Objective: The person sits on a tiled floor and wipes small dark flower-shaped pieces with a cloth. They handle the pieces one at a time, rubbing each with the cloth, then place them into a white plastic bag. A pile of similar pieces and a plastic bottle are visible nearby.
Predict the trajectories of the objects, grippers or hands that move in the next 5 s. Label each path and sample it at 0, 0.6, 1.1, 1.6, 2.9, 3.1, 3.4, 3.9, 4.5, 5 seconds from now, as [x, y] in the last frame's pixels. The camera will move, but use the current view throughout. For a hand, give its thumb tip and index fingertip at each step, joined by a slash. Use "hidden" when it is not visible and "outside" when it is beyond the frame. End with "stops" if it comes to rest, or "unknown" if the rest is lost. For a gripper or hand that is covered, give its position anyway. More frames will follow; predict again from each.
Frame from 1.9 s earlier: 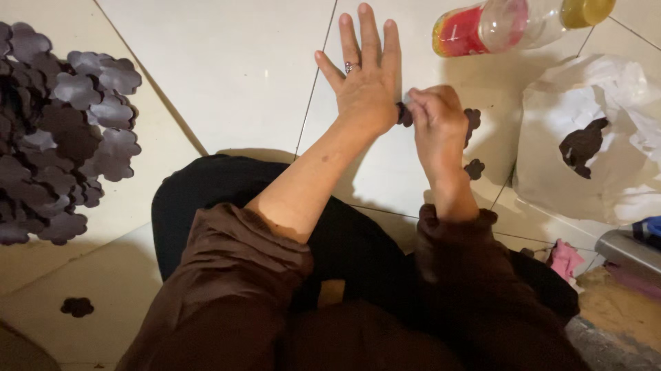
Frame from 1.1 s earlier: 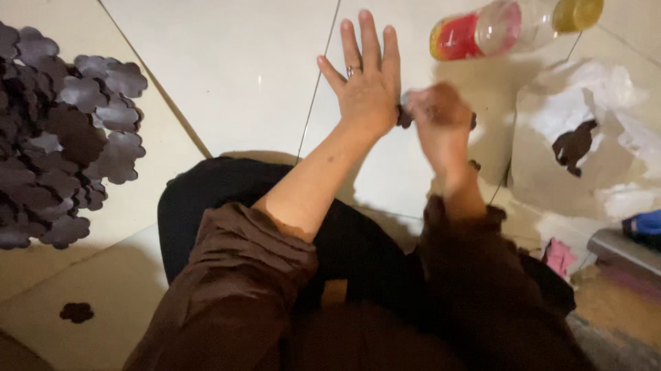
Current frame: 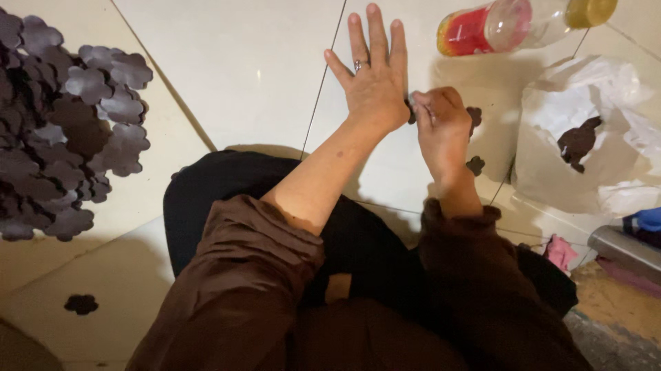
small grey cloth: [413, 99] [418, 107] [415, 108] [416, 114] [415, 94] [422, 96] [426, 110] [416, 120] [442, 117] [413, 108]
left hand: [395, 111]/[391, 25] [387, 104]/[388, 21] [387, 104]/[390, 23] [392, 105]/[393, 24] [397, 104]/[392, 19] [400, 105]/[392, 21] [392, 104]/[392, 20] [389, 103]/[391, 19] [412, 103]/[407, 107] [404, 112]/[428, 55]
right hand: [416, 103]/[421, 99] [419, 109]/[424, 106] [417, 112]/[420, 110] [414, 118]/[416, 116] [416, 95]/[419, 94] [423, 98]/[431, 99] [424, 114]/[427, 111] [413, 121]/[415, 119] [442, 122]/[447, 119] [416, 110]/[418, 104]

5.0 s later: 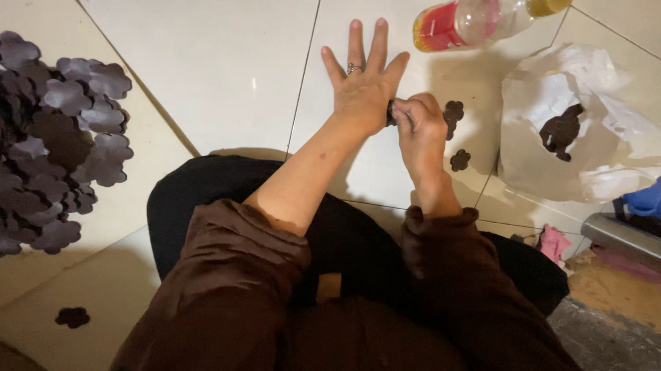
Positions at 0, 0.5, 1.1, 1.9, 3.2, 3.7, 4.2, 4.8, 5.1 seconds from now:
small grey cloth: [393, 107] [390, 79] [391, 85] [384, 86] [493, 220] [483, 211] [485, 202] [491, 191] [492, 190]
dark flower-shaped piece: [391, 112] [384, 106] [386, 91] [383, 80] [156, 131] outside hidden hidden hidden
left hand: [386, 112]/[405, 55] [373, 97]/[391, 42] [379, 90]/[393, 35] [376, 85]/[389, 31] [148, 138]/[139, 121] outside [113, 204]/outside outside [90, 238]/outside
right hand: [397, 110]/[398, 104] [390, 84]/[392, 81] [391, 89]/[394, 85] [380, 90]/[385, 90] [500, 211]/[494, 213] [489, 207]/[488, 198] [492, 192]/[486, 189] [499, 184]/[493, 179] [500, 183]/[497, 175]

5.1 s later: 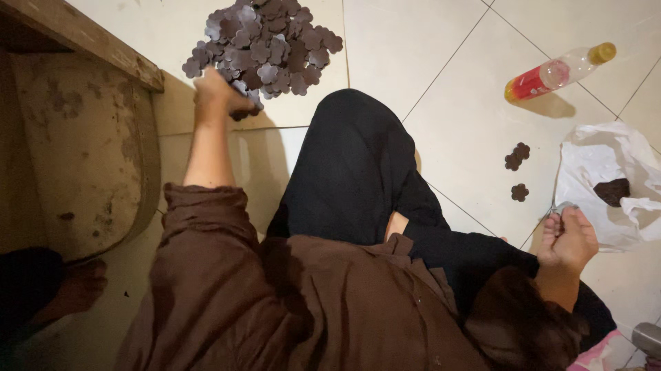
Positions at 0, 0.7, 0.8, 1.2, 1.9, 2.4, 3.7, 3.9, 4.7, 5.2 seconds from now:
small grey cloth: [564, 208] [564, 209] [564, 209] [559, 208] [418, 236] [619, 179] [527, 151] [514, 141] [494, 129] [487, 141]
dark flower-shaped piece: [513, 162] [513, 162] [513, 162] [513, 162] [513, 162] [513, 162] [513, 162] [494, 162] [481, 137] [483, 138]
left hand: [262, 104]/[220, 73] [269, 72]/[264, 46] [277, 85]/[269, 54] [271, 80]/[263, 52] [261, 60]/[252, 54] [256, 59]/[255, 47] [474, 125]/[487, 105] [481, 124]/[492, 99] [478, 131]/[496, 97] [477, 131]/[495, 99]
right hand: [573, 200]/[571, 195] [573, 201]/[567, 197] [572, 200]/[568, 197] [566, 198]/[563, 198] [410, 235]/[413, 223] [621, 166]/[621, 158] [520, 150]/[531, 149] [510, 143]/[516, 144] [493, 131]/[500, 129] [484, 143]/[492, 145]

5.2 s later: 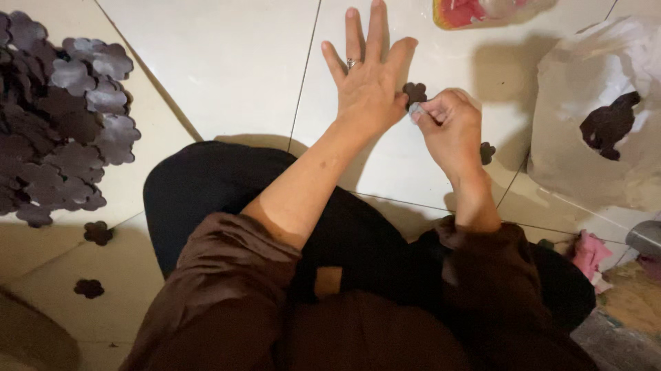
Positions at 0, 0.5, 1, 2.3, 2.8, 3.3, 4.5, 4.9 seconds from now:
small grey cloth: [416, 109] [436, 95] [431, 100] [417, 96] [426, 93] [430, 100] [440, 78] [419, 90]
left hand: [400, 100]/[409, 48] [404, 94]/[409, 86] [401, 96]/[409, 94] [401, 95]/[403, 90] stops
right hand: [414, 112]/[423, 115] [439, 99]/[447, 96] [430, 101]/[438, 97] [422, 94]/[424, 93] [418, 99]/[430, 87] [432, 99]/[437, 97] [444, 78]/[451, 71] [422, 86]/[430, 83]

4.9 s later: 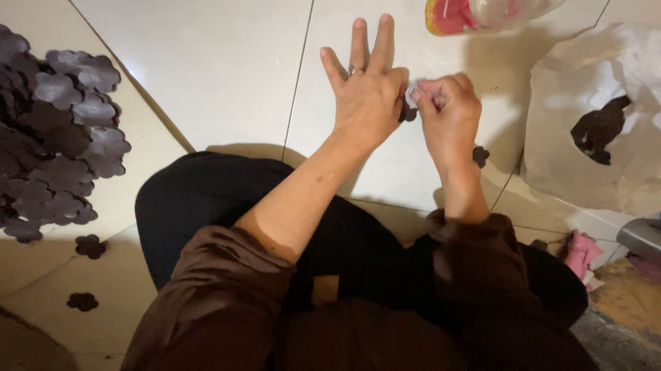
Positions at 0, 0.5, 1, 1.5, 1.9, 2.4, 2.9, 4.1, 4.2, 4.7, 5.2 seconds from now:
small grey cloth: [412, 96] [411, 89] [410, 95] [413, 121] [418, 129] [423, 122] [406, 95] [408, 101] [405, 98] [404, 96] [409, 89]
dark flower-shaped piece: [407, 110] [401, 110] [401, 110] [409, 107] [408, 105] [407, 111] [395, 105] stops
left hand: [393, 93]/[394, 94] [396, 106]/[390, 100] [395, 100]/[391, 94] [400, 104]/[409, 91] [403, 102]/[400, 95] [402, 101]/[401, 103] [390, 93]/[388, 56] [381, 94]/[392, 53] [386, 97]/[390, 57] [379, 89]/[391, 53] [389, 97]/[391, 59]
right hand: [415, 92]/[423, 90] [404, 98]/[412, 98] [410, 96]/[415, 94] [413, 125]/[418, 126] [420, 131]/[427, 128] [423, 123]/[431, 123] [406, 95]/[412, 96] [413, 92]/[417, 97] [405, 101]/[412, 103] [409, 97]/[414, 101] [408, 89]/[413, 89]

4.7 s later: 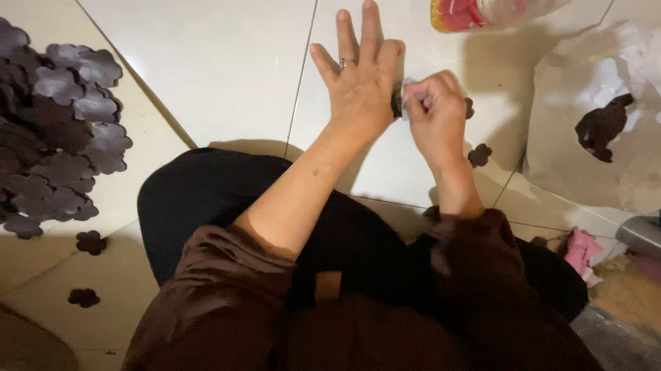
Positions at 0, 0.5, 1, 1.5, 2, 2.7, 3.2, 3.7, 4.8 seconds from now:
small grey cloth: [407, 93] [412, 86] [402, 100] [405, 103] [405, 102] [405, 101] [406, 104] [405, 119] [409, 95]
left hand: [381, 85]/[394, 50] [391, 93]/[394, 56] [384, 91]/[393, 53] [383, 89]/[394, 55] [378, 90]/[395, 55] [392, 75]/[399, 50] [390, 78]/[399, 53] [377, 92]/[400, 55] [384, 90]/[399, 54]
right hand: [411, 94]/[417, 97] [410, 86]/[416, 85] [398, 108]/[403, 110] [407, 101]/[412, 108] [403, 100]/[409, 110] [406, 101]/[412, 105] [405, 105]/[409, 110] [407, 114]/[411, 116] [407, 104]/[408, 101]

